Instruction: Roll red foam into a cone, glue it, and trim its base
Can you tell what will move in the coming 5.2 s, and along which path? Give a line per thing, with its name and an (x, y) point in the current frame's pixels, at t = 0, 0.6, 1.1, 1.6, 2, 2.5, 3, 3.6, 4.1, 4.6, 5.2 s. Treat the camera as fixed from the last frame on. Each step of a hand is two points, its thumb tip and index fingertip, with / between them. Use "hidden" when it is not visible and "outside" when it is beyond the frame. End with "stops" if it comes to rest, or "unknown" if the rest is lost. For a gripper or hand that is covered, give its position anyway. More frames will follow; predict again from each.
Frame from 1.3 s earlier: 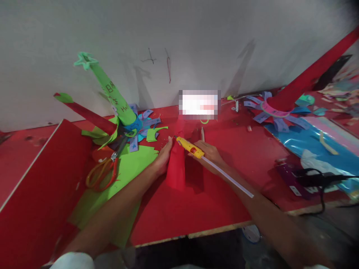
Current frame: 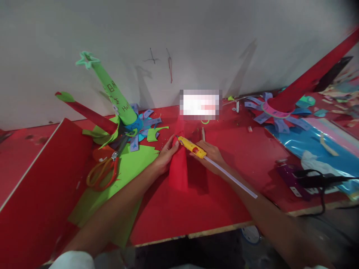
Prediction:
left hand: (180, 140)/(176, 133) (176, 137)/(176, 129) (175, 137)/(181, 138) (177, 137)/(183, 136) (177, 138)/(184, 141) (177, 137)/(182, 140) (177, 138)/(184, 142) stops

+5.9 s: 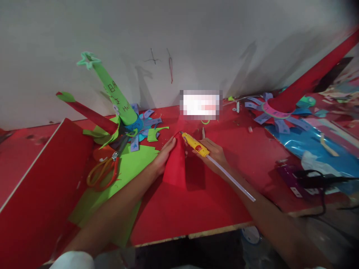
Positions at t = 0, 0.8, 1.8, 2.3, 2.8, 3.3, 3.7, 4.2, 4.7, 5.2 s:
red foam cone: (177, 153) (179, 150) (176, 151) (175, 149) stops
left hand: (177, 137)/(184, 143) (172, 135)/(184, 135) (176, 136)/(183, 136) (172, 136)/(176, 130) (178, 138)/(176, 129) (176, 137)/(179, 131) (171, 135)/(181, 135) (171, 136)/(185, 140) stops
right hand: (194, 151)/(195, 148) (193, 151)/(193, 148) (192, 151)/(198, 155) (193, 149)/(198, 152) (191, 152)/(195, 152) (191, 152)/(195, 154) (193, 149)/(195, 150) (193, 150)/(193, 149) (191, 152)/(195, 152) (191, 152)/(197, 155)

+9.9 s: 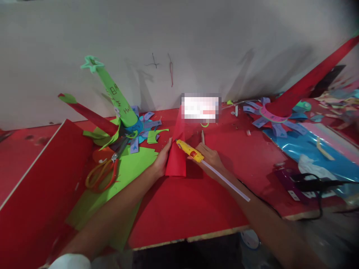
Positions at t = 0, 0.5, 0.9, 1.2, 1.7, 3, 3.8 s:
yellow hot glue gun: (191, 151) (194, 147) (196, 145) (196, 145) (191, 156) stops
right hand: (190, 155)/(194, 158) (193, 152)/(197, 156) (195, 150)/(200, 153) (194, 150)/(199, 153) (191, 158)/(193, 158) stops

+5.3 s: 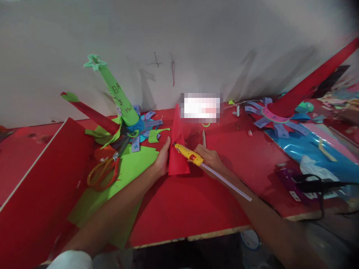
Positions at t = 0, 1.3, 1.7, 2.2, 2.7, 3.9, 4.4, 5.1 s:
yellow hot glue gun: (190, 155) (194, 148) (193, 151) (191, 154) (191, 155) (195, 152) (226, 143) (238, 139)
right hand: (189, 158)/(194, 159) (193, 153)/(200, 156) (191, 155)/(197, 157) (190, 160)/(195, 159) (190, 158)/(194, 159) (196, 155)/(193, 149) (223, 151)/(221, 143) (204, 129)/(204, 138)

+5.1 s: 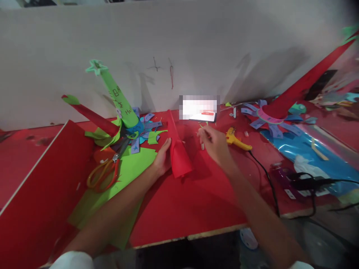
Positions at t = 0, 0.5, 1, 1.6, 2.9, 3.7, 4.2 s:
red foam cone: (177, 146) (177, 146) (173, 142) (173, 136) (169, 149) (186, 149) (186, 150)
left hand: (173, 138)/(182, 139) (172, 138)/(179, 137) (168, 133)/(174, 133) (151, 122)/(159, 123) (158, 122)/(158, 122) (184, 137)/(182, 129) (189, 142)/(187, 131)
right hand: (203, 130)/(203, 139) (184, 145)/(181, 146) (182, 152)/(185, 134) (188, 145)/(189, 137) (191, 143)/(182, 142) (191, 148)/(183, 139) (194, 145)/(180, 141)

